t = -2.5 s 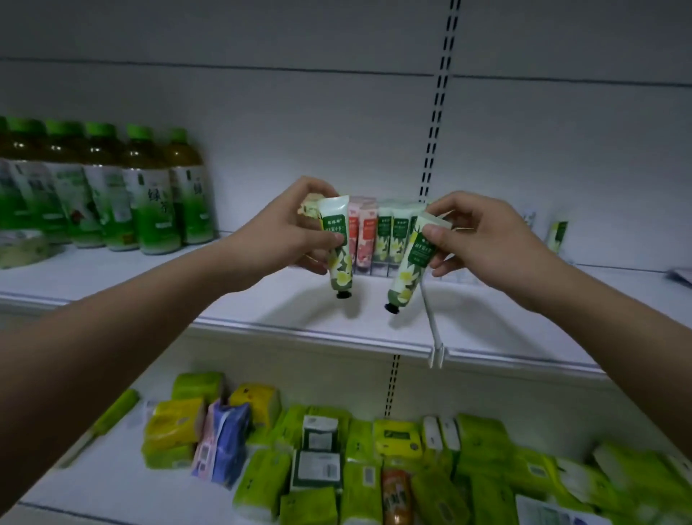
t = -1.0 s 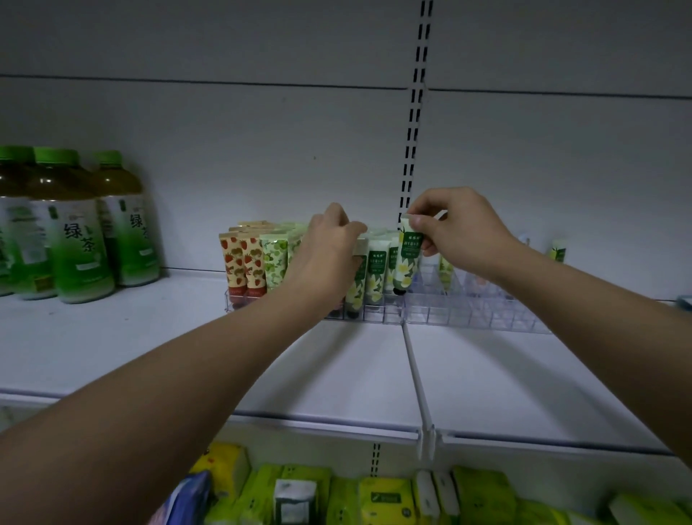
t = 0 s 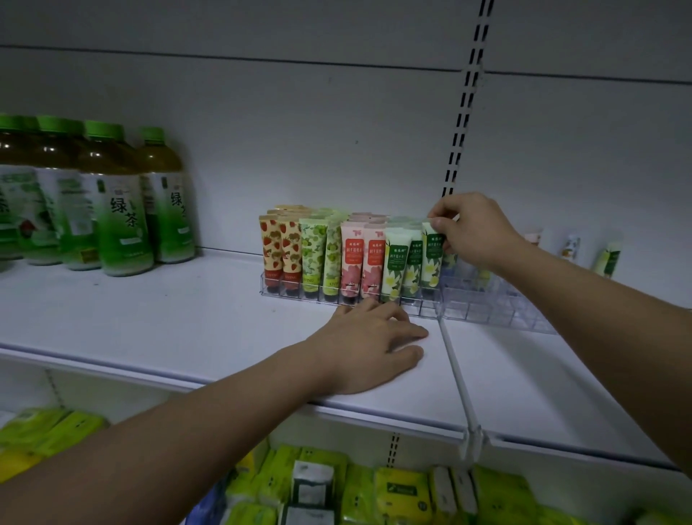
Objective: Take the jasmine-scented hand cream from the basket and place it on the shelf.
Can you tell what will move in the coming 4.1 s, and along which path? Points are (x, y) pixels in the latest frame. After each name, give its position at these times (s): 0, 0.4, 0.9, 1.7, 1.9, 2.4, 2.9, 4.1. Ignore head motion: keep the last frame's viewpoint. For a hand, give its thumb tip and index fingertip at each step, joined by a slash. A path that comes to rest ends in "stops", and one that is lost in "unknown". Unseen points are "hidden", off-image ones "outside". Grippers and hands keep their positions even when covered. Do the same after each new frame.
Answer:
green jasmine hand cream tube: outside outside outside outside outside outside outside (328, 341)
green jasmine hand cream tube: outside outside outside outside outside outside outside (388, 458)
green jasmine hand cream tube: (431, 258) (433, 262) (443, 266) stops
left hand: (421, 346)/(429, 326) (410, 336)/(416, 324) (307, 369)/(316, 348) outside outside outside outside (332, 339)/(326, 309)
right hand: (433, 217)/(425, 222) (442, 238)/(438, 214) (385, 305)/(384, 317) outside outside outside outside (381, 448)/(374, 429)

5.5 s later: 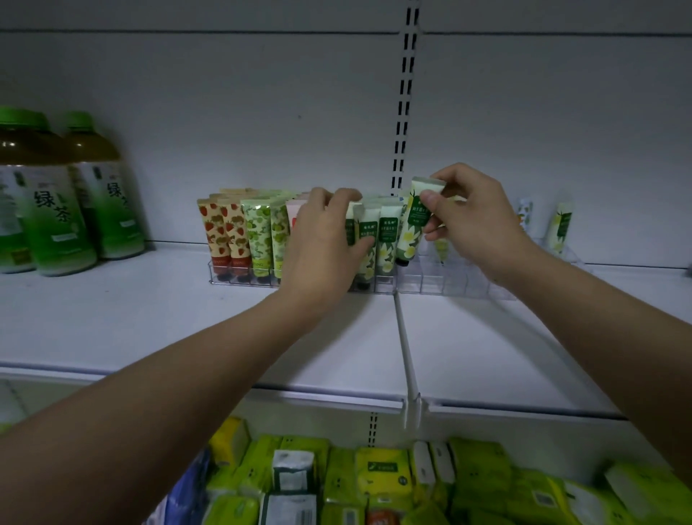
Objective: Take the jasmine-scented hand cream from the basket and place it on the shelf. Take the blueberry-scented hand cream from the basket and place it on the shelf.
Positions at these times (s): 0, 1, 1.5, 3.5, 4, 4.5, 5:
green jasmine hand cream tube: (415, 220) (391, 246) stops
left hand: (371, 232)/(358, 189) (377, 313)/(369, 310) (306, 420)/(309, 380) outside outside outside outside
right hand: (428, 190)/(426, 187) (400, 208)/(399, 198) (333, 316)/(341, 335) unknown

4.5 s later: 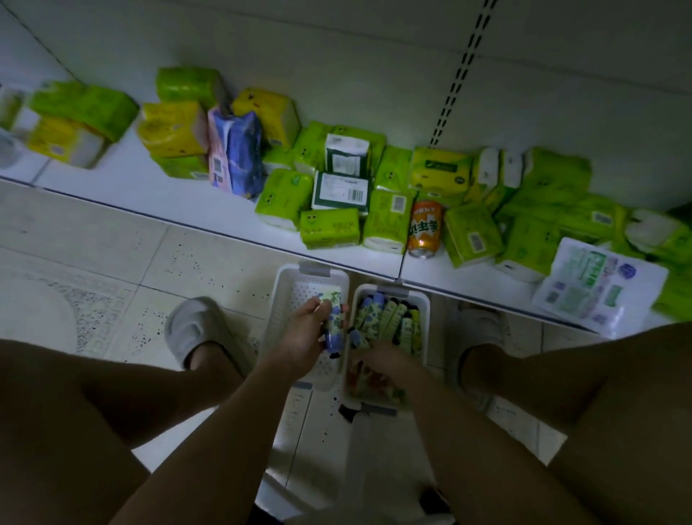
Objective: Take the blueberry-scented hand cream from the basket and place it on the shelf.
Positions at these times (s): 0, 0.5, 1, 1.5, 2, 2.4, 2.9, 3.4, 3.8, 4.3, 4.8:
blueberry hand cream tube: (333, 323) (355, 229) hidden hidden hidden hidden hidden hidden outside outside outside
blueberry hand cream tube: (358, 341) (428, 274) outside hidden outside outside outside outside stops
left hand: (329, 303)/(341, 303) (362, 206)/(362, 205) unknown
right hand: (355, 358)/(355, 367) (440, 296)/(455, 288) unknown

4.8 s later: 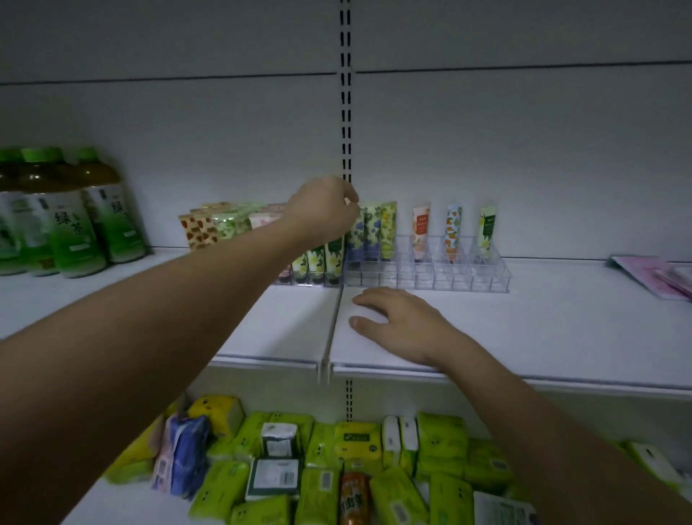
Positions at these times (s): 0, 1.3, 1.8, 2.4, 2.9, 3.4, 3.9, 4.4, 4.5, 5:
blueberry hand cream tube: hidden outside outside outside outside outside (236, 439) (303, 265) (311, 245) (337, 213)
blueberry hand cream tube: hidden hidden hidden outside outside outside (308, 454) (377, 283) (385, 255) (382, 212)
left hand: (355, 198)/(358, 193) outside outside outside outside (251, 510)/(270, 515) (228, 424)/(243, 434) (284, 238)/(281, 229) (294, 221)/(292, 211) (324, 191)/(323, 177)
right hand: (350, 316)/(351, 295) outside outside outside outside outside (267, 436)/(286, 452) (362, 245)/(358, 253) (375, 216)/(371, 224) (380, 179)/(376, 186)

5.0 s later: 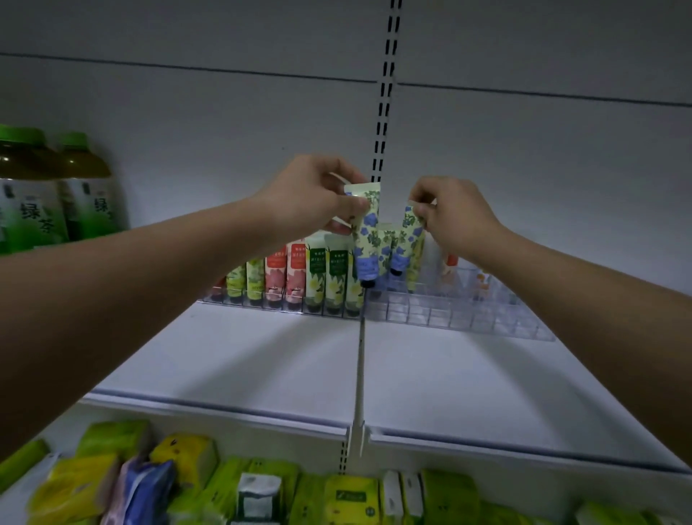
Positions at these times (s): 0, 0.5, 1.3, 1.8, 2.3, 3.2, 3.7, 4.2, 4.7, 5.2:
blueberry hand cream tube: (367, 234) (364, 223) (371, 232) (373, 247) (371, 257) (376, 267) (376, 267) hidden hidden hidden
blueberry hand cream tube: (408, 238) (397, 264) (392, 263) (392, 263) (392, 263) (392, 263) (392, 263) hidden hidden hidden
left hand: (366, 206)/(364, 190) (360, 199)/(358, 186) (385, 204)/(385, 195) (383, 220)/(384, 212) (384, 230)/(390, 216) (390, 307)/(380, 288) outside outside outside outside
right hand: (419, 200)/(413, 207) (402, 227)/(392, 230) (399, 344)/(391, 331) (397, 361)/(389, 327) (398, 359)/(389, 328) (407, 355)/(404, 343) outside outside outside outside

